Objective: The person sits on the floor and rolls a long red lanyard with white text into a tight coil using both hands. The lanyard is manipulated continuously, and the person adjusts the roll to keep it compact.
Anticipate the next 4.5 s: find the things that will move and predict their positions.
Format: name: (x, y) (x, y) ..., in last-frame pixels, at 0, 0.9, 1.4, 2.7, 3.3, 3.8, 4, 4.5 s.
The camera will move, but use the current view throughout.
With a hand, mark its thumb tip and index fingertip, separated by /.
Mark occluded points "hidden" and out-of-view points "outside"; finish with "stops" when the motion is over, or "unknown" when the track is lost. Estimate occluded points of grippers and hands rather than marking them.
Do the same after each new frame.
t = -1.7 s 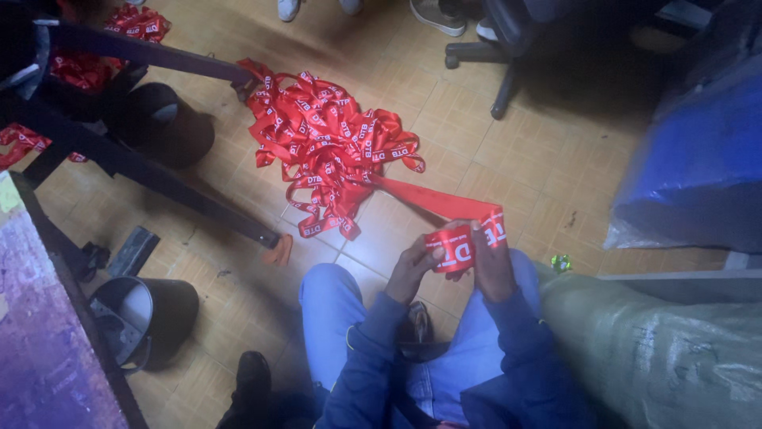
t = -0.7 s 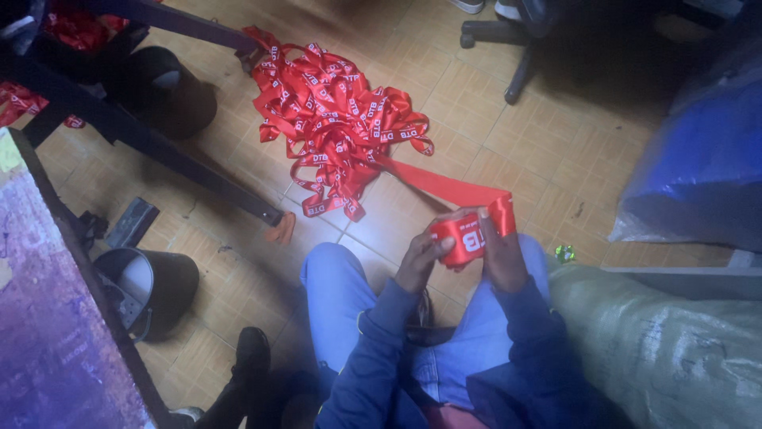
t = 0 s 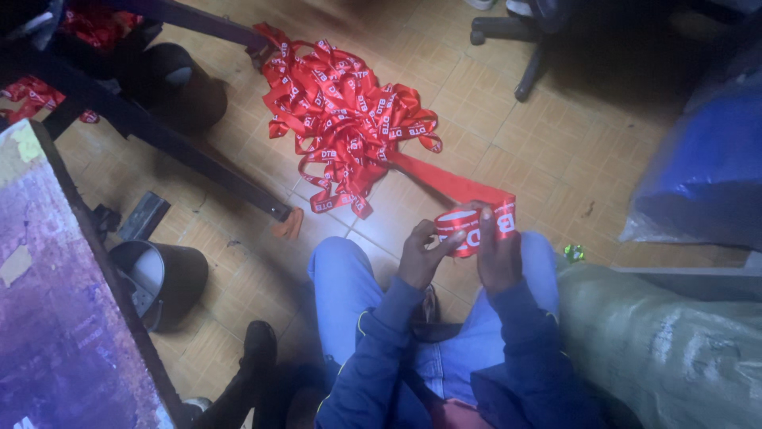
left hand: (463, 239)/(453, 237) (465, 253)/(462, 223) (466, 247)/(463, 219) (467, 242)/(458, 232) (464, 243)/(450, 230) stops
right hand: (475, 214)/(469, 198) (476, 214)/(467, 218) (467, 206)/(463, 207) (484, 206)/(466, 215) (482, 227)/(478, 207) (478, 218)/(475, 243) (469, 205)/(459, 232) (476, 212)/(465, 238)

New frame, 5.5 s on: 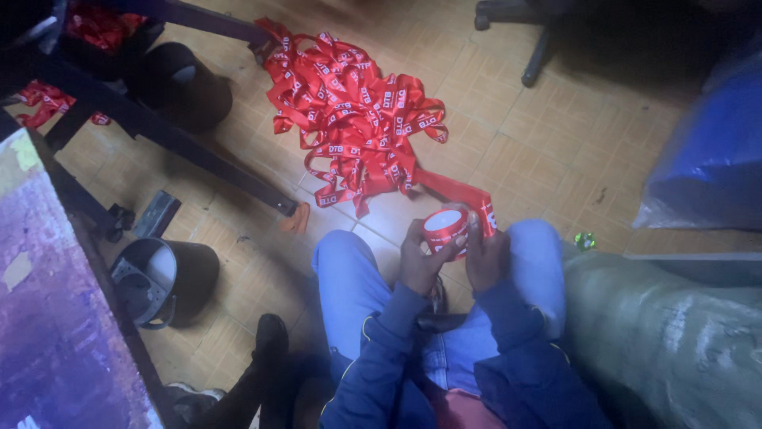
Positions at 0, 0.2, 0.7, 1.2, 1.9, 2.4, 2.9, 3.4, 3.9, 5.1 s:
left hand: (463, 239)/(440, 229) (460, 238)/(439, 225) (454, 247)/(444, 218) (458, 250)/(443, 219) (459, 263)/(451, 220) (455, 253)/(448, 228) (461, 247)/(453, 226) (461, 250)/(452, 221) (461, 238)/(450, 225) (457, 234)/(458, 206)
right hand: (472, 215)/(467, 244) (472, 212)/(459, 227) (446, 201)/(439, 209) (469, 218)/(460, 229) (465, 213)/(452, 219) (461, 208)/(453, 211) (465, 209)/(452, 217) (461, 208)/(450, 217) (462, 200)/(453, 214) (469, 199)/(461, 208)

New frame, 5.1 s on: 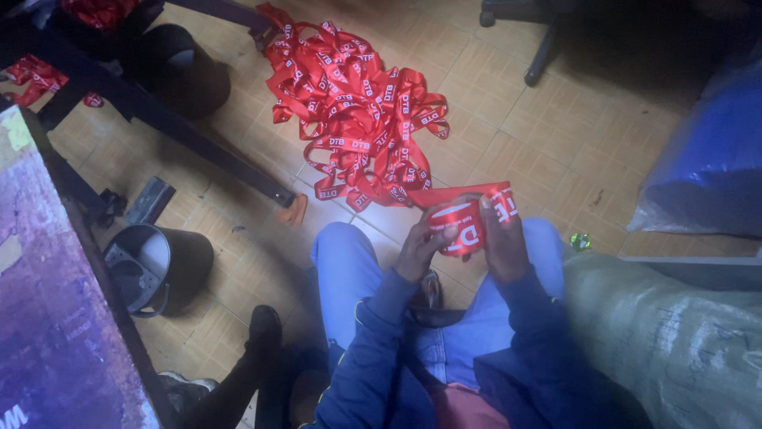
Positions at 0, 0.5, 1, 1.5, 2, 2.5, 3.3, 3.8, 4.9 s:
left hand: (460, 231)/(461, 203) (459, 227)/(461, 202) (456, 236)/(458, 205) (466, 239)/(465, 200) (472, 241)/(452, 212) (467, 238)/(447, 214) (454, 224)/(446, 227) (460, 228)/(451, 222) (457, 233)/(449, 233)

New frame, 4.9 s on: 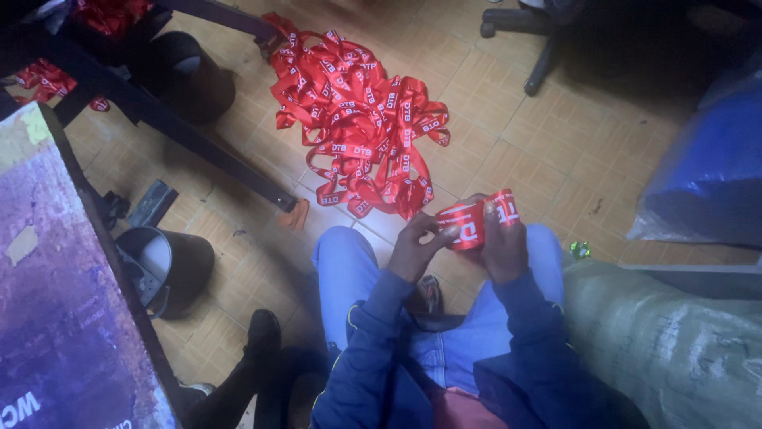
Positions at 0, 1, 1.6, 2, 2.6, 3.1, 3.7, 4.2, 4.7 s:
left hand: (459, 233)/(450, 234) (476, 250)/(459, 213) (479, 238)/(445, 205) (472, 242)/(439, 208) (485, 258)/(455, 211) (492, 268)/(459, 212) (490, 264)/(457, 217) (497, 262)/(463, 205) (489, 251)/(454, 202)
right hand: (481, 199)/(472, 203) (471, 191)/(460, 230) (474, 202)/(467, 224) (484, 200)/(474, 208) (477, 215)/(467, 215) (486, 211)/(482, 216) (522, 229)/(497, 215) (522, 205)/(495, 200) (542, 229)/(522, 201)

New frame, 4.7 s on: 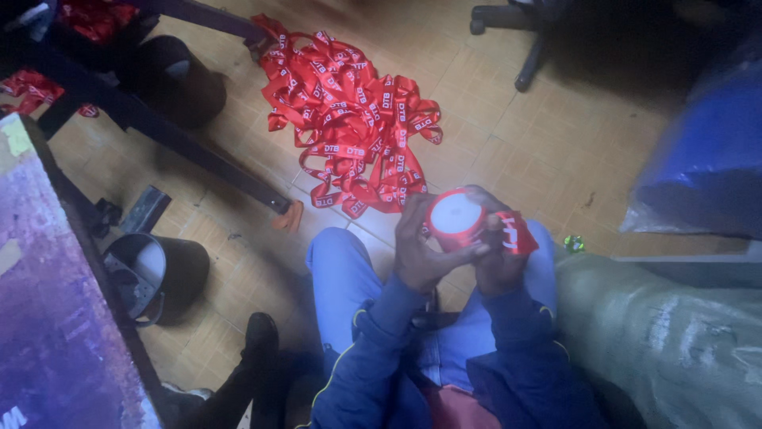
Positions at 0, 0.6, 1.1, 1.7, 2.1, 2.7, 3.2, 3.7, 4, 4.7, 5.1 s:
red lanyard roll with white text: (456, 220) (452, 233) (451, 231) (454, 236) (453, 228) (450, 225) (449, 223) (450, 223) (464, 220) stops
left hand: (482, 253)/(447, 205) (479, 260)/(448, 210) (476, 254)/(445, 208) (475, 267)/(453, 217) (476, 257)/(446, 214) (479, 256)/(444, 210) (474, 253)/(443, 209) (474, 247)/(445, 209) (480, 258)/(457, 209) (485, 252)/(452, 208) (479, 258)/(462, 210)
right hand: (535, 229)/(515, 202) (484, 206)/(470, 222) (488, 223)/(489, 221) (469, 210)/(470, 217) (500, 218)/(490, 221) (492, 213)/(475, 196) (474, 224)/(467, 203) (474, 209)/(463, 199) (487, 206)/(468, 200) (496, 209)/(470, 209) (483, 200)/(473, 197)

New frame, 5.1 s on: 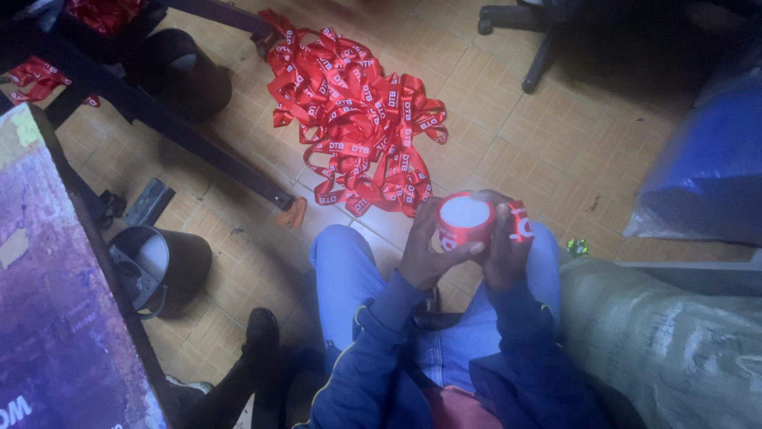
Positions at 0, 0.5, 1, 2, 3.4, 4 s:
red lanyard roll with white text: (466, 220) (464, 226) (458, 229) (460, 243) (465, 236) (460, 228)
left hand: (482, 257)/(466, 208) (481, 259)/(461, 207) (474, 268)/(454, 220) (468, 276)/(455, 222) (462, 264)/(462, 221) (476, 259)/(440, 219)
right hand: (487, 199)/(477, 195) (486, 209)/(471, 203) (481, 214)/(471, 204) (477, 229)/(485, 208) (487, 202)/(473, 209) (479, 216)/(486, 199)

